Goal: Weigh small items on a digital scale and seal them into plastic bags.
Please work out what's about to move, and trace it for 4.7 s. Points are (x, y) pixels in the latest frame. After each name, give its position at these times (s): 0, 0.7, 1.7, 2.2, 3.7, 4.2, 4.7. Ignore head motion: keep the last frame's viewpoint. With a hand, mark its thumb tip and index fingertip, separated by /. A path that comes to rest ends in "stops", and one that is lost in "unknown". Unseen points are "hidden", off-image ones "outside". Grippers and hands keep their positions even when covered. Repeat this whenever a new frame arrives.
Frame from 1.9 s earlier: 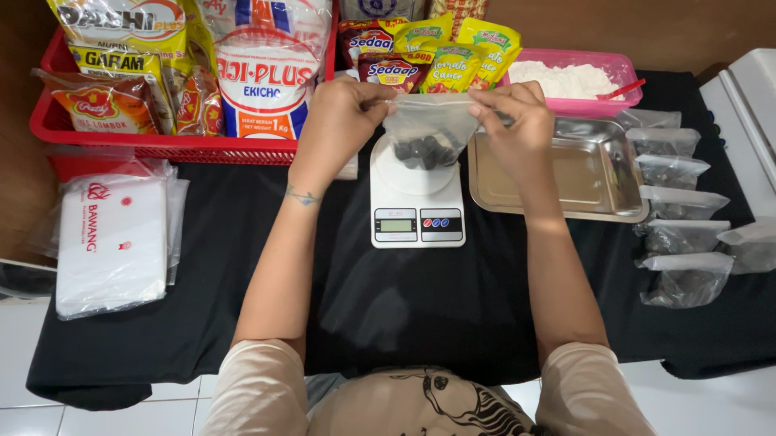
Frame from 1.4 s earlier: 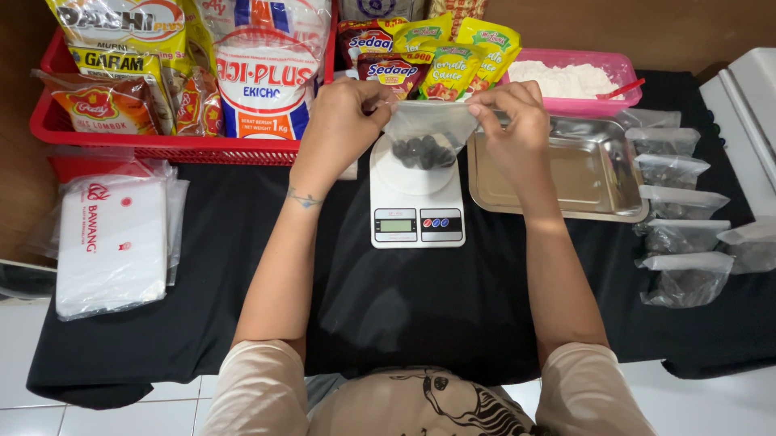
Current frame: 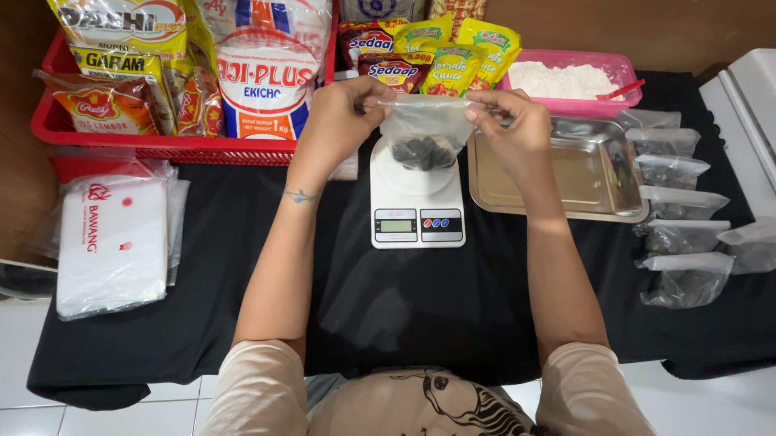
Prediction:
left hand: (388, 108)/(394, 102) (386, 112)/(392, 113) (385, 102)/(390, 104) (388, 119)/(395, 108) (386, 104)/(383, 113) (383, 101)/(383, 109) (378, 112)/(391, 114)
right hand: (469, 112)/(469, 93) (470, 107)/(470, 109) (471, 108)/(472, 103) (471, 106)/(465, 104) (466, 111)/(464, 109) (467, 107)/(465, 109) (468, 110)/(475, 107)

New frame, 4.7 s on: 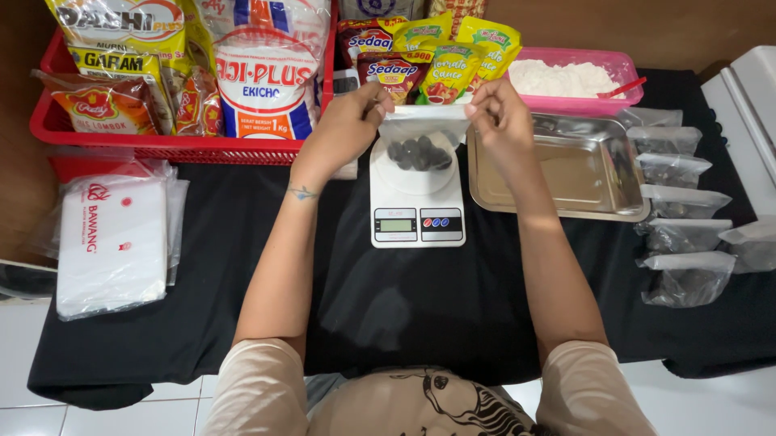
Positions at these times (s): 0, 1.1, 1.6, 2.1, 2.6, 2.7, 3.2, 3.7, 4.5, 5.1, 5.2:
left hand: (378, 110)/(390, 112) (383, 130)/(387, 113) (383, 133)/(386, 123) (379, 126)/(381, 125) (380, 114)/(380, 107) (377, 113)/(377, 108) (383, 121)/(388, 113) (429, 149)/(428, 132) (429, 146)/(425, 139) (425, 150)/(421, 141) (417, 149)/(414, 143)
right hand: (468, 108)/(475, 105) (448, 132)/(456, 113) (450, 129)/(450, 119) (454, 122)/(455, 121) (458, 114)/(452, 115) (460, 113)/(458, 109) (461, 117)/(454, 111) (457, 117)/(448, 111) (431, 120)/(436, 129) (434, 119)/(437, 124) (438, 118)/(440, 121)

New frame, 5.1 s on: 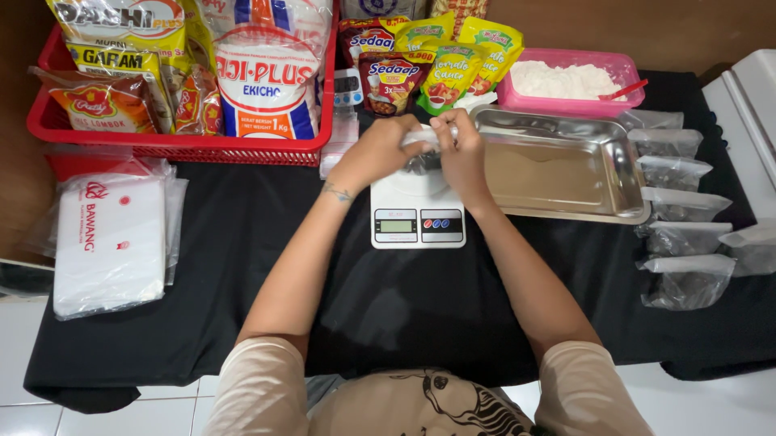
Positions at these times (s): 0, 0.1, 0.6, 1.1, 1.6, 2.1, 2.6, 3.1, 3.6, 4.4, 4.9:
left hand: (426, 148)/(422, 140) (417, 147)/(415, 141) (391, 126)/(392, 124) (381, 116)/(389, 110) (392, 142)/(392, 122) (392, 141)/(393, 133) (388, 134)/(392, 135) (393, 125)/(391, 129) (398, 135)/(393, 132) (407, 143)/(408, 141) (403, 152)/(402, 152)
right hand: (435, 118)/(438, 122) (438, 117)/(441, 120) (445, 120)/(459, 105) (455, 123)/(445, 121) (440, 144)/(443, 121) (437, 144)/(440, 126) (445, 132)/(444, 130) (446, 126)/(447, 127) (444, 128)/(447, 133) (429, 141)/(436, 133) (428, 149)/(436, 141)

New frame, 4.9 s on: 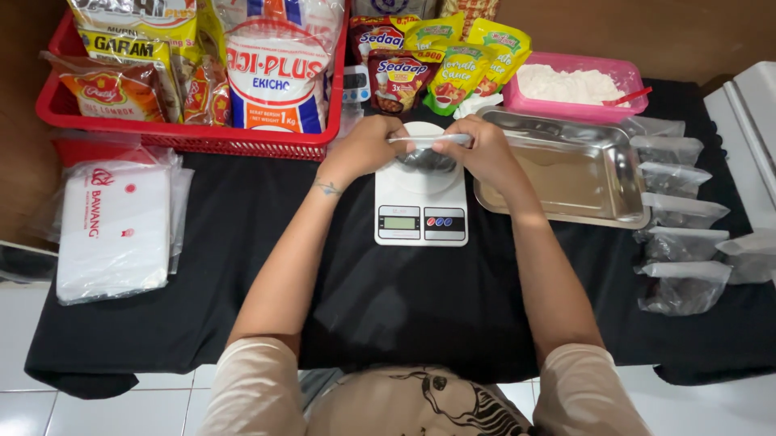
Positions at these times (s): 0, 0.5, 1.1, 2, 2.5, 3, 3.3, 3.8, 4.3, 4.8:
clear plastic bag of dark round pieces: (426, 153) (426, 148) (425, 153) (425, 155) (442, 141) (497, 124) (517, 120) (522, 115) (517, 117) (513, 124)
left hand: (410, 149)/(409, 148) (404, 131)/(398, 136) (393, 130)/(395, 143) (387, 123)/(394, 142) (406, 109)/(414, 128) (463, 88)/(460, 119) (487, 83)/(476, 113) (493, 79)/(486, 106) (490, 85)/(485, 97) (487, 89)/(473, 93)
right hand: (435, 146)/(443, 139) (448, 133)/(452, 133) (457, 136)/(458, 139) (464, 128)/(455, 134) (484, 116)/(476, 122) (541, 98)/(534, 107) (563, 92)/(558, 105) (566, 86)/(557, 95) (556, 89)/(547, 99) (550, 98)/(541, 110)

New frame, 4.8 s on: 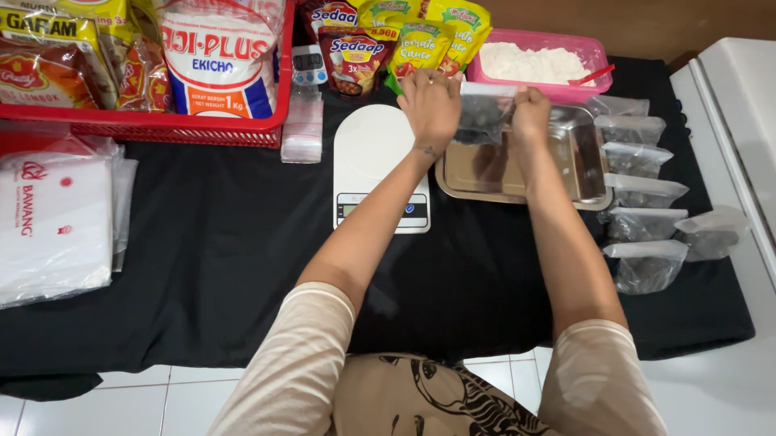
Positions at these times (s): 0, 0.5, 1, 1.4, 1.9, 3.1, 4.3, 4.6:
left hand: (457, 75)/(444, 80) (459, 78)/(438, 82) (459, 81)/(439, 77) (464, 127)/(465, 94) (475, 146)/(493, 93) (472, 139)/(487, 94) (525, 101)/(534, 78) (593, 148)/(601, 122)
right hand: (521, 85)/(512, 97) (520, 85)/(509, 104) (513, 87)/(512, 111) (514, 86)/(508, 108) (511, 88)/(506, 104) (490, 136)/(495, 101) (669, 113)/(654, 107) outside/(766, 150)

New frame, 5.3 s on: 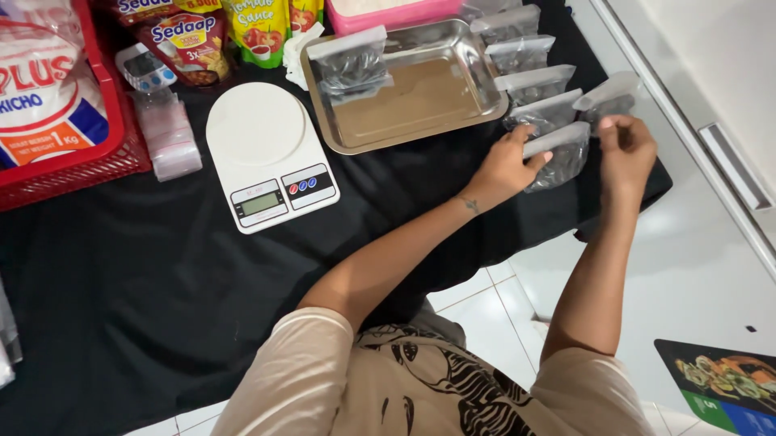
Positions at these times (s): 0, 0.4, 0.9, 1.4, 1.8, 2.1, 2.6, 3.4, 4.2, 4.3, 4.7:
clear plastic bag of dark round pieces: (559, 157) (568, 160) (567, 158) (554, 162) (498, 147) (402, 162) (299, 220) (303, 222) (291, 226) stops
left hand: (547, 155)/(534, 129) (551, 156)/(544, 136) (546, 158)/(553, 144) (538, 151)/(543, 135) (475, 126)/(474, 113) (367, 144)/(367, 123) (266, 205)/(261, 190) (296, 227)/(284, 209) (278, 224)/(271, 204) (276, 225)/(272, 208) (273, 224)/(273, 217)
right hand: (607, 123)/(606, 120) (600, 125)/(601, 127) (597, 126)/(593, 130) (588, 129)/(602, 138) (536, 120)/(555, 125) (450, 128)/(471, 125) (346, 180)/(368, 173) (342, 193)/(344, 190) (330, 204)/(327, 185) (329, 203)/(326, 188) (325, 204)/(328, 197)

